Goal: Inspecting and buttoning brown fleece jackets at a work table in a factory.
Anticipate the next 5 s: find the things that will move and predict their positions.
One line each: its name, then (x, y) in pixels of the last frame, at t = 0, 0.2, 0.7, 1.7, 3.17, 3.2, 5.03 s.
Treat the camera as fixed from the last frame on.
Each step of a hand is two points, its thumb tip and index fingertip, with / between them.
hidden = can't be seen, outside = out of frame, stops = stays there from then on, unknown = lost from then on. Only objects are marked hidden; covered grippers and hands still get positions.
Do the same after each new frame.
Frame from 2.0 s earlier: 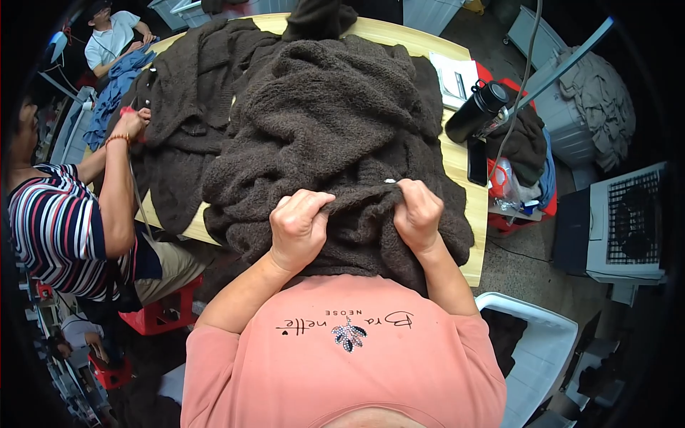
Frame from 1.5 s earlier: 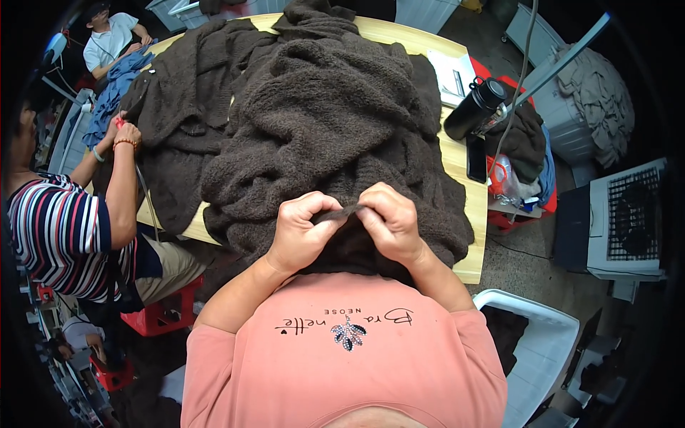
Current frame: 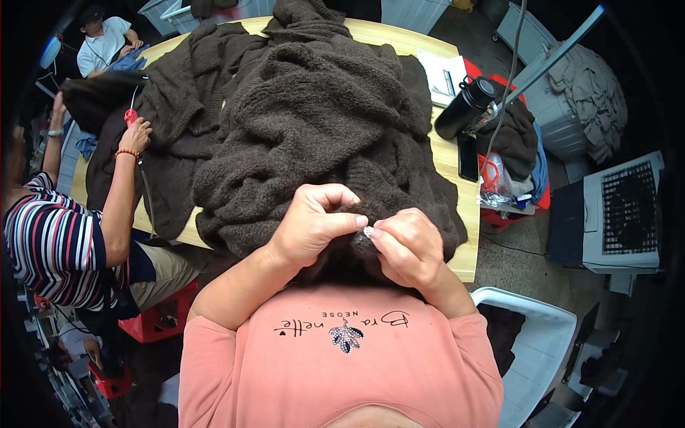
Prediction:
brown fleece jacket with jeweled buttons: (348, 219) (348, 221) (353, 221) (287, 202) (173, 184) stops
left hand: (362, 217)/(363, 212) (354, 221)/(361, 218) (327, 196)/(335, 191) (186, 142)/(192, 135) (154, 167)/(165, 159) (154, 167)/(165, 159) (160, 151)/(173, 147)
right hand: (384, 236)/(380, 236) (376, 232)/(370, 228) (407, 214)/(406, 208) (366, 218)/(358, 214) (165, 166)/(165, 165) (165, 166)/(165, 166) (170, 160)/(170, 159)

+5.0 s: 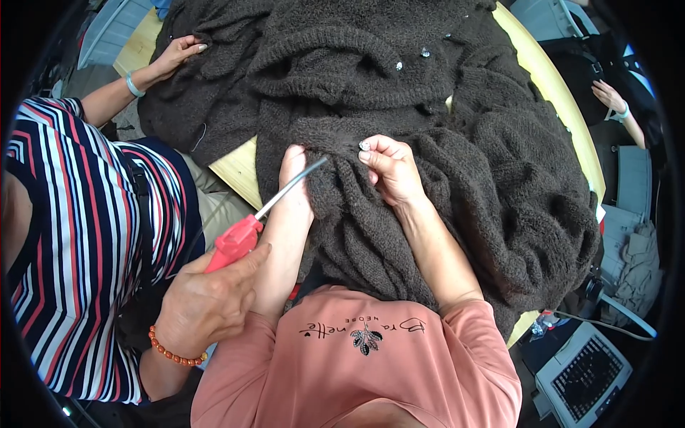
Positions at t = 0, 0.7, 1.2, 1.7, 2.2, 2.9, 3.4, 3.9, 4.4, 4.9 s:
brown fleece jacket with jeweled buttons: (359, 214) (357, 215) (359, 221) (358, 218) (355, 219) (466, 304) (504, 346) (459, 338) (458, 347) (458, 330)
left hand: (350, 132)/(375, 138) (313, 156)/(306, 128) (335, 153)/(316, 131) (311, 159)/(307, 149) (307, 159)/(308, 150) (507, 387)/(519, 384) (524, 365)/(528, 365) (494, 368)/(501, 370) (480, 372)/(486, 374) (489, 370)/(489, 367)
right hand: (359, 153)/(359, 150) (378, 213)/(373, 208) (348, 195)/(359, 130) (367, 186)/(351, 171) (367, 193)/(356, 179) (515, 337)/(519, 324) (523, 378)/(533, 376) (498, 366)/(503, 363) (486, 378)/(491, 376) (506, 366)/(511, 361)

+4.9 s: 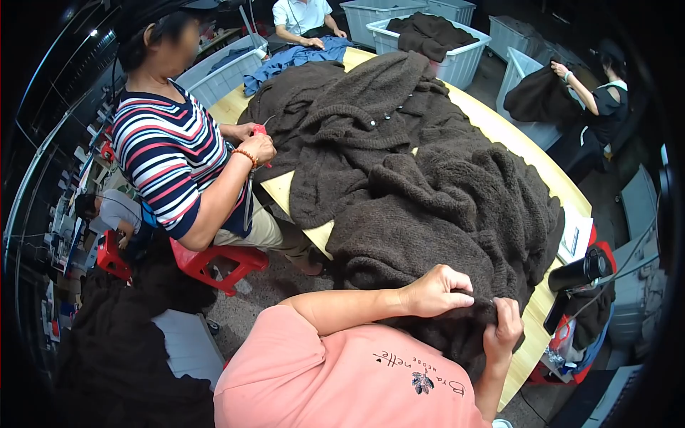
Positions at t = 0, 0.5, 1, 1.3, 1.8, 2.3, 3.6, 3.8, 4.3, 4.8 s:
brown fleece jacket with jeweled buttons: (417, 255) (408, 245) (444, 280) (459, 283) (446, 278) (432, 271) (457, 276) (462, 282) (464, 288) (425, 268)
left hand: (468, 303)/(468, 302) (467, 295)/(469, 296) (461, 259)/(462, 261) (462, 255)/(466, 260) (442, 274)/(443, 270) (458, 267)/(462, 264) (449, 299)/(449, 296) (449, 284)/(449, 282) (457, 281)/(456, 276) (474, 300)/(476, 301)
right hand: (498, 322)/(496, 301) (486, 304)/(486, 286) (520, 326)/(525, 309) (514, 328)/(527, 321) (525, 329)/(533, 321) (520, 329)/(528, 318) (456, 298)/(462, 294) (473, 313)/(494, 298) (489, 326)/(496, 313) (480, 317)/(482, 309)

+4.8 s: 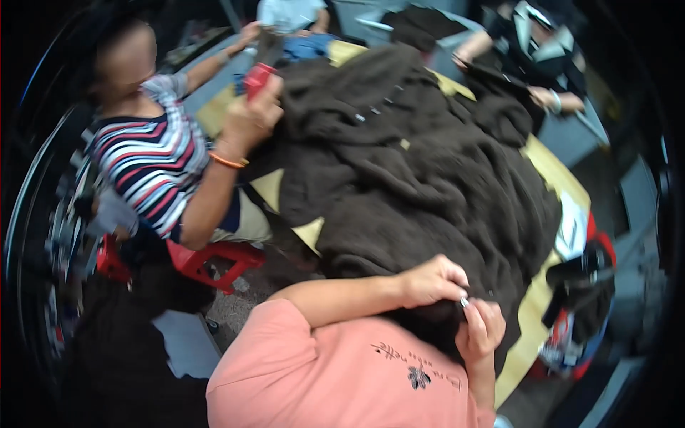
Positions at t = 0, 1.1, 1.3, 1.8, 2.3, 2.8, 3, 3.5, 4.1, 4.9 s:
brown fleece jacket with jeweled buttons: (407, 262) (394, 240) (395, 239) (397, 239) (400, 247) (406, 248) (412, 252) (418, 255) (399, 250) (404, 239)
left hand: (460, 295)/(463, 295) (446, 284)/(453, 278) (442, 279)/(446, 275) (448, 267)/(451, 264) (446, 287)/(448, 285) (444, 291)/(445, 291) (439, 290)/(439, 289) (436, 289)/(440, 287) (441, 287)/(447, 285) (446, 286)/(446, 281)
right hand: (466, 313)/(467, 304) (453, 287)/(453, 278) (451, 290)/(449, 281) (456, 280)/(453, 274) (450, 294)/(450, 288) (448, 298)/(449, 291) (444, 301)/(445, 292) (444, 302)/(444, 290) (451, 297)/(451, 285) (450, 287)/(451, 285)

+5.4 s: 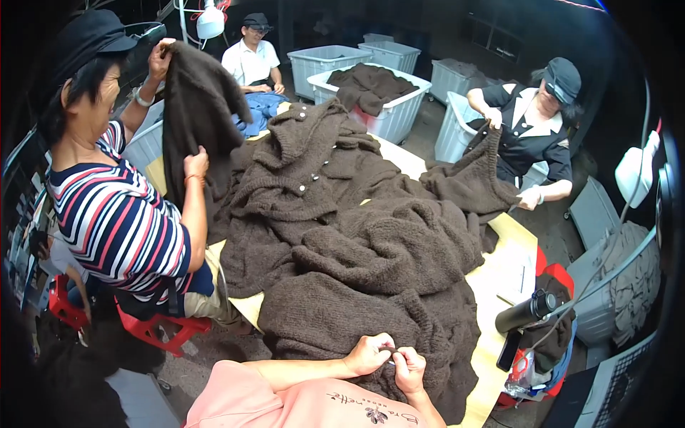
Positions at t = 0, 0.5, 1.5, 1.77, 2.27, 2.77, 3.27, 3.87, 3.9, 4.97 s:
brown fleece jacket with jeweled buttons: (348, 321) (342, 319) (355, 342) (357, 333) (358, 329) (361, 327) (357, 328) (357, 334) (356, 335) (349, 348)
left hand: (389, 351)/(392, 347) (391, 356)/(399, 349) (395, 371)/(394, 369) (396, 369)/(398, 373) (395, 370)/(398, 372) (385, 361)/(395, 357) (382, 358)/(393, 359) (382, 348)/(389, 346) (381, 348)/(386, 346) (413, 363)/(430, 347)
right hand: (395, 355)/(396, 354) (399, 359)/(399, 359) (414, 395)/(416, 390) (404, 386)/(409, 377) (400, 383)/(403, 378) (399, 371)/(400, 360) (396, 372)/(396, 366) (420, 357)/(423, 351) (427, 355)/(430, 348) outside

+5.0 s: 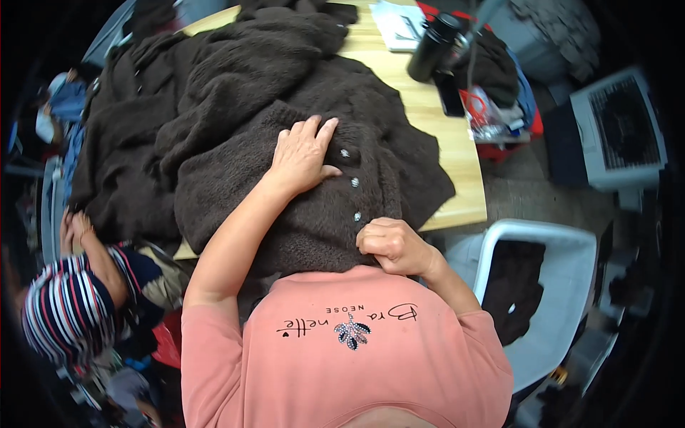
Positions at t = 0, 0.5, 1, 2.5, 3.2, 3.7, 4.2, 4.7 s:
brown fleece jacket with jeweled buttons: (300, 198) (412, 219) (527, 271) (520, 283) stops
brown fleece jacket with jeweled buttons: hidden hidden hidden (263, 198) (292, 143) (299, 143) (288, 147) (280, 151)
left hand: (329, 162)/(328, 132) (535, 332)/(551, 314) (611, 266)/(617, 254) (213, 160)/(213, 158) (298, 94)/(288, 85) (337, 155)/(323, 127) (329, 150)/(320, 126) (313, 153)/(312, 155)
right hand: (377, 250)/(371, 250) (335, 275)/(326, 235) (553, 300)/(556, 297) (353, 189)/(344, 174) (357, 137)/(365, 111) (350, 152)/(341, 135) (346, 137)/(333, 128) (325, 155)/(335, 140)

